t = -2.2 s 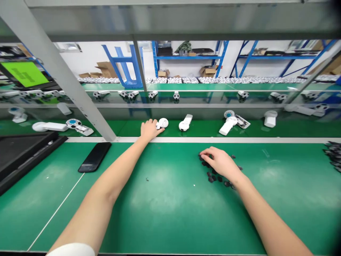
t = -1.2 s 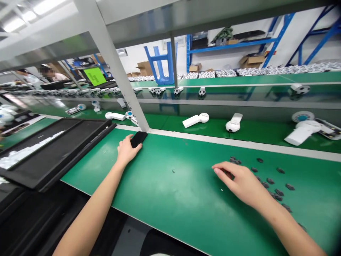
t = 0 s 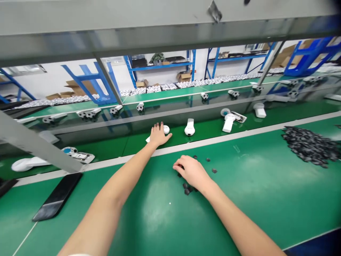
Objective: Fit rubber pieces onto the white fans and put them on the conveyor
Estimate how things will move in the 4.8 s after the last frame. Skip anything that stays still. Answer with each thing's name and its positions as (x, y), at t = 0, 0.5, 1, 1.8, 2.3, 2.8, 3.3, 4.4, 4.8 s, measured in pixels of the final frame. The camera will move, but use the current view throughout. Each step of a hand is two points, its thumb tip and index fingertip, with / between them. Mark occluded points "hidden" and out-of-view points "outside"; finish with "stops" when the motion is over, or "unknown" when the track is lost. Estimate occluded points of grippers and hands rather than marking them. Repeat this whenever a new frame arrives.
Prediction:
white handheld fan: (161, 132) (167, 136) (125, 189) (121, 189) (115, 189) (104, 177) (118, 178) (119, 190) (109, 185)
black rubber piece: hidden (177, 156) (156, 178) (160, 176) hidden hidden hidden hidden hidden
black rubber piece: hidden hidden hidden hidden (175, 163) (158, 177) (157, 181) hidden hidden
left hand: (171, 134)/(162, 122) (173, 133)/(169, 121) (156, 177)/(155, 163) (159, 178)/(157, 163) (154, 174)/(154, 163) (152, 182)/(145, 160) (161, 194)/(152, 161) (161, 198)/(161, 174) (156, 190)/(149, 167)
right hand: (175, 165)/(175, 169) (178, 155)/(178, 158) (156, 177)/(158, 180) (161, 174)/(163, 179) (176, 165)/(175, 163) (157, 176)/(160, 178) (153, 185)/(161, 188) (176, 162)/(178, 165) (163, 175)/(168, 178)

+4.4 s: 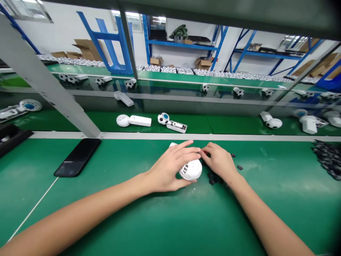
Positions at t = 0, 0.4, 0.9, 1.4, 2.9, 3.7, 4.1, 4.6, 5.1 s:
white handheld fan: (189, 168) (178, 159) (178, 157) (177, 160) (173, 146) (180, 148) (180, 155) (185, 158) (185, 159)
black rubber piece: hidden (198, 163) (187, 169) (185, 174) hidden hidden hidden hidden hidden
black rubber piece: hidden hidden hidden hidden (194, 161) (184, 171) (193, 163) (188, 172) (188, 172)
left hand: (194, 183)/(201, 159) (187, 174)/(182, 150) (183, 173)/(182, 150) (192, 182)/(183, 154) (182, 170)/(183, 153) (181, 176)/(187, 161) (184, 181)/(186, 160) (184, 175)/(188, 170) (184, 175)/(186, 172)
right hand: (202, 151)/(201, 154) (199, 161)/(201, 165) (186, 170)/(190, 174) (184, 173)/(190, 176) (195, 165)/(194, 164) (183, 173)/(187, 179) (192, 164)/(192, 172) (190, 171)/(196, 186) (190, 171)/(197, 186)

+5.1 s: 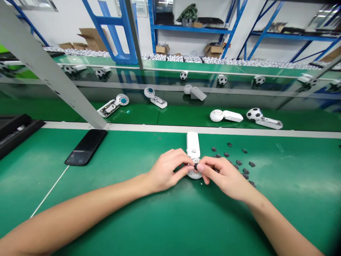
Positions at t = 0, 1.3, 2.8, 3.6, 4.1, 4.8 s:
white handheld fan: (193, 152) (195, 157) (189, 149) (189, 149) (186, 142) (197, 150)
black rubber piece: (196, 166) (203, 154) hidden hidden hidden hidden
black rubber piece: hidden hidden hidden (214, 149) (197, 160) hidden
left hand: (192, 169)/(194, 166) (201, 184)/(199, 154) (197, 184)/(194, 168) (192, 173)/(185, 135) (190, 168)/(187, 140) (189, 176)/(190, 162)
right hand: (198, 165)/(205, 181) (206, 154)/(209, 168) (187, 174)/(197, 177) (216, 149)/(215, 149) (199, 158)/(200, 160) (189, 168)/(190, 166)

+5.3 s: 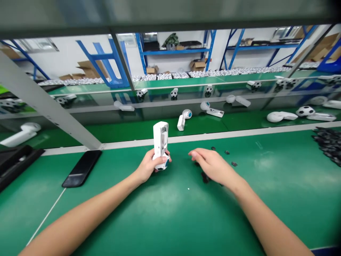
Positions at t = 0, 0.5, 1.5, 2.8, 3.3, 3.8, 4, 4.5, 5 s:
white handheld fan: (161, 146) (167, 141) (180, 127) stops
white handheld fan: (184, 119) (184, 119) (192, 149) (191, 174) (191, 173) (188, 174) (189, 175) (183, 170) (182, 162)
black rubber piece: hidden hidden hidden (185, 163) (183, 163) (184, 162) (185, 162) (180, 159) (175, 157)
right hand: (193, 154)/(190, 161) (206, 160)/(203, 160) (221, 132)/(206, 133) (186, 162)/(190, 165) (183, 164)/(189, 167) (185, 163)/(192, 167) (186, 161)/(190, 165) (202, 161)/(203, 162) (198, 163)/(201, 164)

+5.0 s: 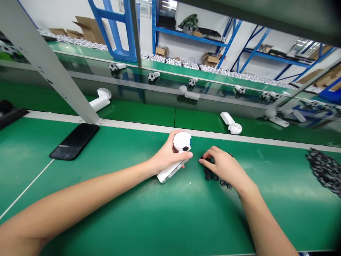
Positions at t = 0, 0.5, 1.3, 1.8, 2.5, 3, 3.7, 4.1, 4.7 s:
white handheld fan: (177, 154) (179, 149) (191, 152) (193, 157) (191, 151) (184, 149) (185, 147) stops
left hand: (194, 155)/(185, 134) (188, 158)/(188, 132) (200, 171)/(198, 140) (204, 174)/(200, 148) (197, 166)/(201, 140) (186, 164)/(191, 146) (189, 166)/(189, 143) (194, 172)/(189, 145) (192, 166)/(189, 146)
right hand: (202, 159)/(205, 161) (204, 155)/(205, 159) (196, 158)/(200, 164) (200, 162)/(206, 169) (210, 158)/(211, 159) (205, 151)/(205, 153) (192, 160)/(196, 163) (186, 161)/(195, 168) (193, 157)/(193, 164)

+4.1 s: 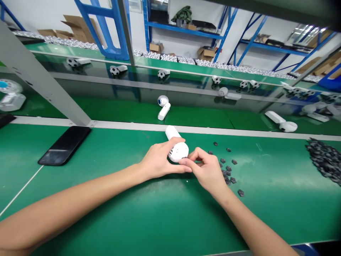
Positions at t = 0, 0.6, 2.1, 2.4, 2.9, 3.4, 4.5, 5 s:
white handheld fan: (177, 146) (177, 145) (174, 135) (175, 135) (177, 138) (174, 136) (186, 142) (190, 147)
black rubber piece: hidden hidden (205, 143) (182, 155) hidden hidden hidden hidden
left hand: (189, 170)/(184, 143) (188, 165)/(184, 144) (180, 159)/(178, 142) (179, 160)/(182, 145) (187, 170)/(184, 154) (181, 155)/(182, 149) (182, 168)/(185, 150) (182, 170)/(188, 152)
right hand: (181, 160)/(191, 166) (188, 155)/(188, 163) (205, 143)/(204, 144) (183, 157)/(185, 160) (177, 161)/(186, 167) (205, 146)/(201, 150) (183, 158)/(186, 163) (182, 163)/(184, 164)

